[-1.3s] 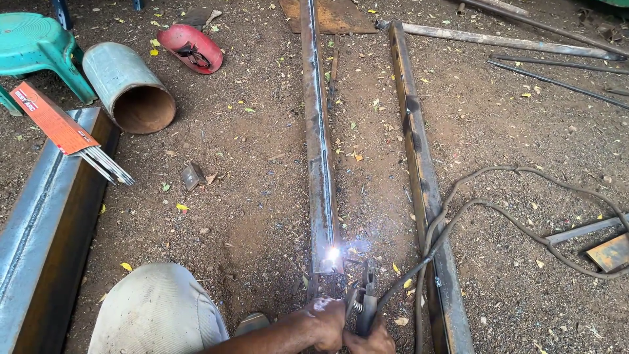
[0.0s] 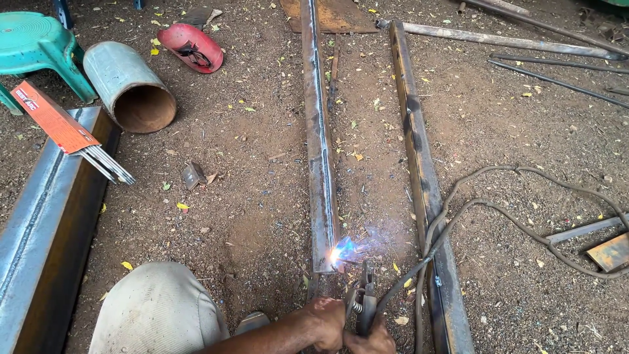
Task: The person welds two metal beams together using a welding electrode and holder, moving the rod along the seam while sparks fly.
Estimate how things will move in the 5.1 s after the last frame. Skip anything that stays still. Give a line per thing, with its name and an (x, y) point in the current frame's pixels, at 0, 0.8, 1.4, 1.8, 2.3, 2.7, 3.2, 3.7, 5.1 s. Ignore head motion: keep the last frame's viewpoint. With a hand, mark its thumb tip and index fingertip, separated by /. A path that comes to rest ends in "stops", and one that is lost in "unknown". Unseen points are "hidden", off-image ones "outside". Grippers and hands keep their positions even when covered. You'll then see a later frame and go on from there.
left hand: (329, 346)/(325, 330) outside/(325, 336) outside/(324, 341) outside/(324, 341) outside/(326, 337) outside/(325, 344) outside/(322, 341) (327, 347)/(326, 335) outside/(324, 343)
right hand: (343, 332)/(375, 313) (341, 331)/(371, 304) (342, 335)/(373, 306) (341, 335)/(375, 308) (342, 334)/(373, 314) (344, 335)/(374, 313) (343, 343)/(350, 315) (351, 348)/(344, 337) (347, 340)/(354, 323)

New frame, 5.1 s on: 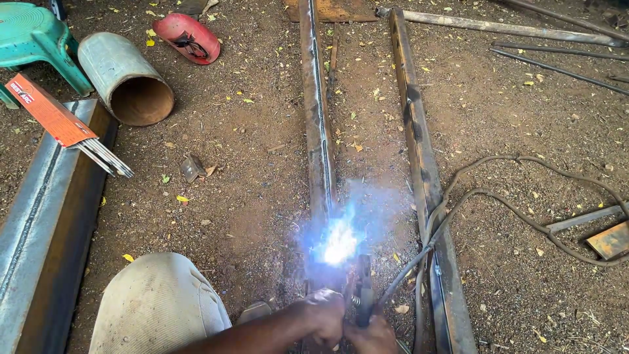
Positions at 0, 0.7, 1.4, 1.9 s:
right hand: (346, 333)/(353, 316) (342, 322)/(364, 317) (343, 323)/(372, 313) (344, 326)/(375, 311)

